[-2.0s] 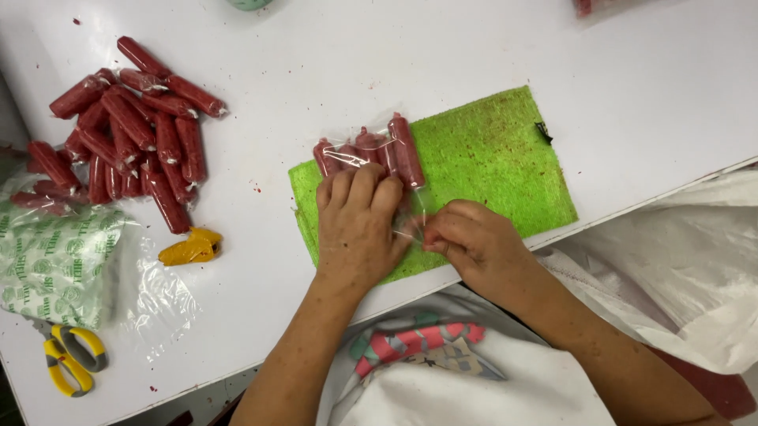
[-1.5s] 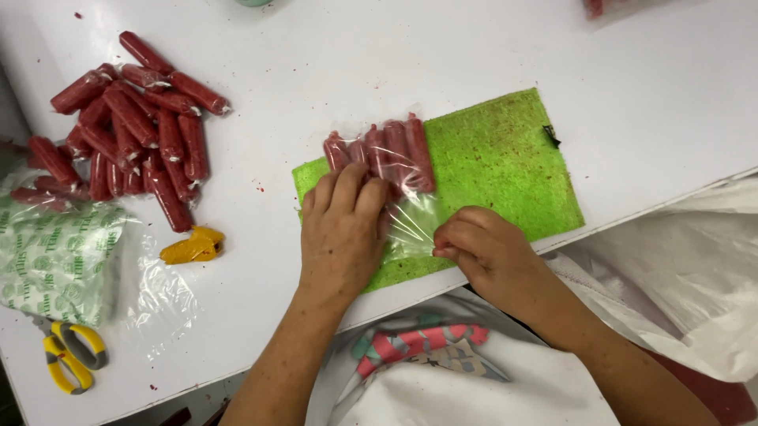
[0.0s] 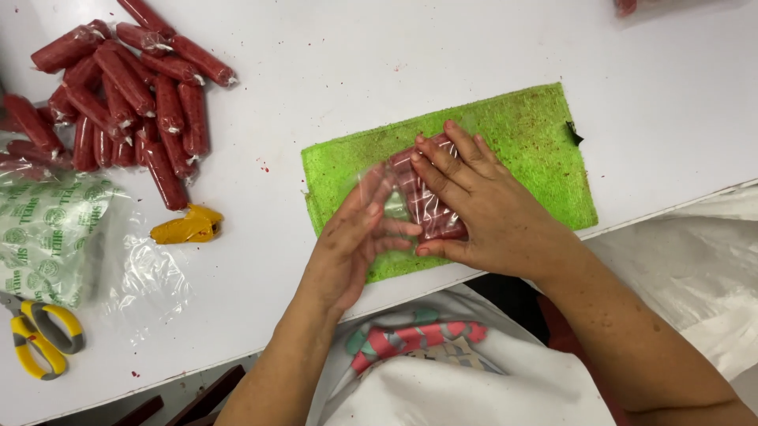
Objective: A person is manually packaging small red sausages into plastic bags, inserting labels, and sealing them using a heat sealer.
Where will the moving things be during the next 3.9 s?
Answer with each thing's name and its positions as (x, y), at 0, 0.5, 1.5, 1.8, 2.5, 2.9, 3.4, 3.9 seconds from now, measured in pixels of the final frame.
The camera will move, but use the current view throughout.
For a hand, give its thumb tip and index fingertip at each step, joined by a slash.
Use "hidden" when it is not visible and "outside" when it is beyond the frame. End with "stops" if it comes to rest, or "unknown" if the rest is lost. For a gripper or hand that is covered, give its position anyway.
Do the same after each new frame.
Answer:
clear plastic bag of sausages: (424, 192) (418, 192) (421, 195) (416, 207) (428, 198) (420, 197) (432, 179) (442, 194)
light green paper label: hidden hidden outside outside (356, 190) (299, 168) (354, 209) (403, 213)
left hand: (378, 206)/(380, 163) (341, 236)/(296, 175) outside outside (344, 181)/(340, 176) (285, 166)/(277, 167) (342, 210)/(337, 211) (395, 214)/(388, 212)
right hand: (418, 255)/(411, 153) (415, 255)/(400, 161) (423, 251)/(416, 140) (419, 258)/(404, 151) (432, 258)/(419, 138) (410, 231)/(401, 158) (369, 215)/(364, 206) (450, 245)/(452, 134)

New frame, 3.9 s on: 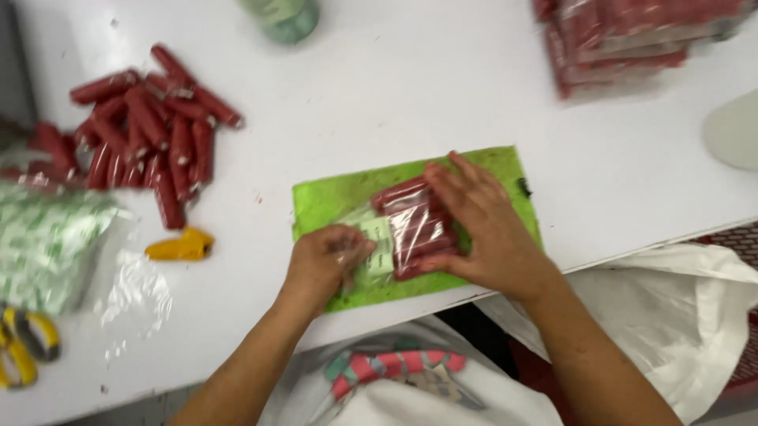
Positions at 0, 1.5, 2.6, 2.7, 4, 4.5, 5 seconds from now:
clear plastic bag of sausages: (411, 230) (402, 242) (397, 253) (420, 284) (590, 160) (584, 154) (579, 148)
light green paper label: (378, 246) (412, 242) hidden hidden (587, 150) hidden hidden
clear plastic bag: hidden hidden hidden hidden hidden (96, 314) (101, 290)
left hand: (370, 246)/(365, 244) (362, 283)/(355, 278) (385, 305)/(333, 208) (362, 309)/(376, 290) (431, 303)/(429, 234) (262, 288)/(261, 291) (126, 313)/(121, 308)
right hand: (413, 274)/(417, 178) (348, 209)/(344, 198) (416, 260)/(409, 214) (447, 284)/(444, 267) (615, 148)/(685, 82) unknown

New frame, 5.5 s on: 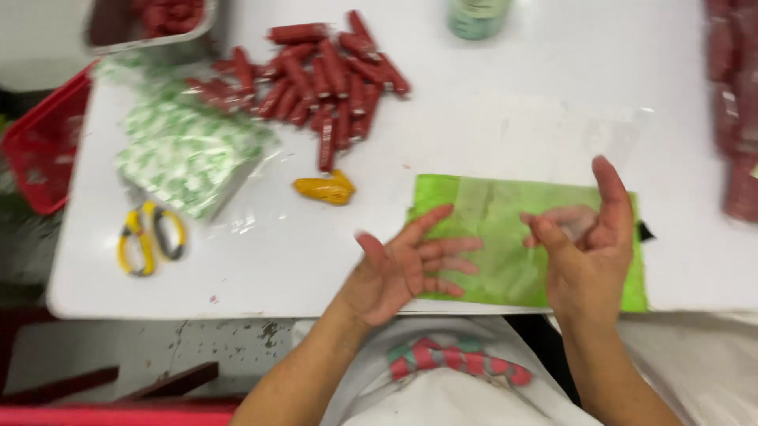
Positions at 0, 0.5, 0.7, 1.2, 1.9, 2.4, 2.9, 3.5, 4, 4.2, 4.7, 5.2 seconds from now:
clear plastic bag: (551, 178) (575, 196) (552, 199) (555, 202) (570, 207) (565, 197) (570, 200) (567, 202) (581, 203) stops
small red sausage: hidden hidden hidden hidden (511, 201) (511, 201) (511, 201) (511, 201) (511, 188) (486, 197) hidden hidden
small red sausage: (394, 76) (394, 76) (394, 76) (394, 76) (442, 124) (424, 195) (448, 212) (448, 212) (443, 193) hidden hidden hidden
small red sausage: (360, 30) (360, 30) (360, 30) (417, 41) (443, 66) (443, 66) (443, 66) (443, 66) hidden hidden hidden hidden
small red sausage: hidden hidden hidden hidden (411, 80) (411, 80) (411, 80) (436, 117) (459, 152) (469, 167) hidden hidden
left hand: (358, 238)/(453, 211) (529, 191)/(511, 207) (381, 53)/(370, 62) (402, 58)/(431, 27) (428, 118)/(453, 107) (412, 191)/(432, 186) (431, 95)/(439, 59) (395, 95)/(401, 88) (479, 217)/(499, 185) (452, 213)/(465, 167) (526, 262)/(517, 214) (531, 242)/(524, 225)
right hand: (542, 220)/(602, 164) (523, 253)/(530, 203) (529, 250)/(526, 212) (510, 267)/(511, 243) (526, 250)/(519, 251) (544, 253)/(523, 241) (550, 254)/(529, 242) (554, 255)/(528, 245) (543, 266)/(522, 249) (545, 271)/(521, 249) (550, 267)/(526, 208) (535, 257)/(521, 195)

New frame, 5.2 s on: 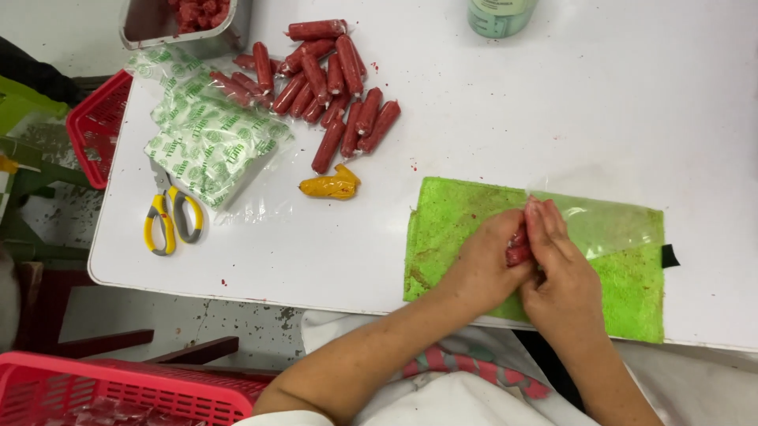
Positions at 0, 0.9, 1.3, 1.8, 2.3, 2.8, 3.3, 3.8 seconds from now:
clear plastic bag: (589, 227) (521, 210) (511, 201) (492, 224) (497, 223) (503, 218) (501, 223) (498, 229)
small red sausage: (328, 146) (328, 146) (328, 146) (328, 146) (400, 261) (489, 227) (497, 232) (491, 234)
left hand: (536, 259)/(531, 241) (504, 260)/(512, 225) (506, 209)/(518, 188) (389, 223)/(424, 206) (389, 280)/(394, 251) (490, 246)/(493, 227) (477, 291)/(475, 288) (490, 364)/(499, 313)
right hand: (541, 275)/(528, 209) (583, 217)/(584, 197) (544, 223)/(556, 201) (540, 223)/(535, 198) (547, 222)/(549, 188) (554, 212)/(556, 167) (543, 197)/(543, 155) (545, 201)/(541, 156)

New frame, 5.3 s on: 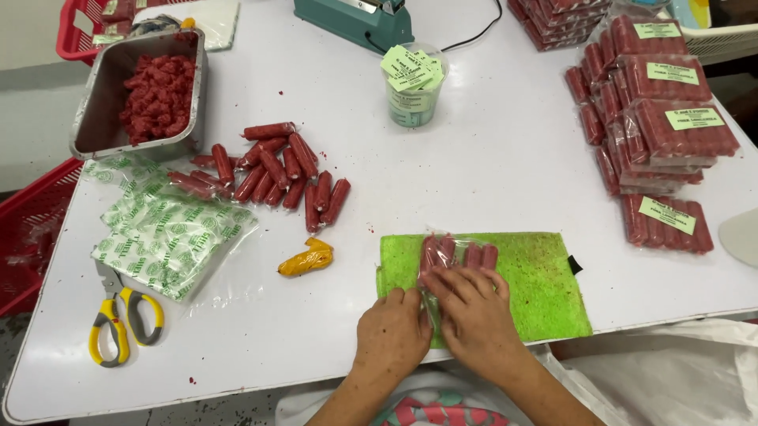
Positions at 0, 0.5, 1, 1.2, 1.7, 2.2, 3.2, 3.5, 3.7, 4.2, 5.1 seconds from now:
clear plastic bag: (458, 270) (454, 266) (456, 272) (459, 269) (476, 265) (465, 276) (471, 270) (467, 271) (465, 274) (470, 270) (472, 270)
light green paper label: hidden hidden hidden hidden hidden hidden hidden (416, 61) (412, 69) (422, 70) (447, 259)
left hand: (425, 315)/(415, 305) (409, 330)/(415, 320) (469, 312)/(474, 280) (468, 282)/(465, 268) (482, 287)/(461, 276) (432, 282)/(393, 248) (399, 271)/(382, 213) (388, 66)/(402, 58) (412, 78)/(389, 77) (412, 86)/(405, 78) (438, 258)/(438, 252)
right hand: (446, 312)/(422, 278) (425, 287)/(422, 274) (479, 330)/(477, 325) (478, 332)/(473, 336) (470, 333)/(468, 334) (479, 309)/(486, 243) (463, 316)/(480, 236) (458, 321)/(476, 236) (456, 324)/(473, 238) (462, 311)/(474, 237) (468, 317)/(482, 231)

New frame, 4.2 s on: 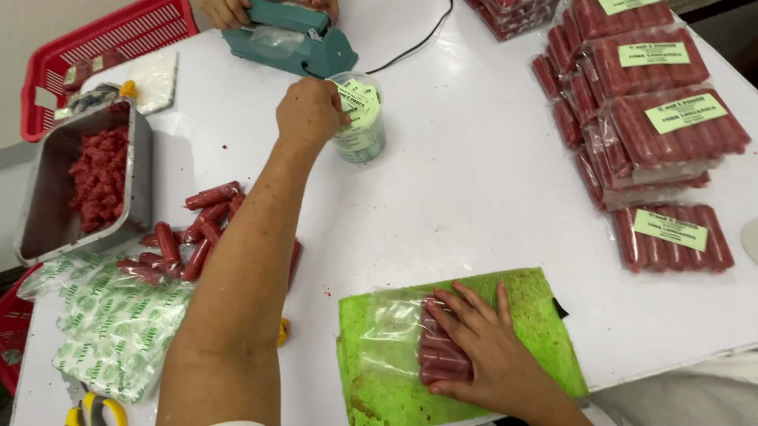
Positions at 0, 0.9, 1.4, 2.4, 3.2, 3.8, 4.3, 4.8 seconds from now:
clear plastic bag: (429, 341) (431, 340) (436, 339) (450, 342) (445, 355) (462, 349) (464, 362) (619, 285)
light green paper label: (354, 104) (409, 322) (414, 333) (459, 341) (465, 360) hidden hidden (610, 279)
left hand: (349, 122)/(337, 115) (399, 321)/(398, 313) (413, 335)/(399, 333) (325, 335)/(320, 327) (394, 418)/(386, 398) (421, 356)/(383, 310) (448, 374)/(455, 342) (431, 345)/(430, 308)
right hand: (426, 389)/(427, 302) (433, 397)/(436, 293) (447, 396)/(438, 294) (462, 389)/(442, 305) (462, 320)/(458, 315) (504, 348)/(520, 310) (469, 386)/(505, 297) (644, 286)/(741, 242)

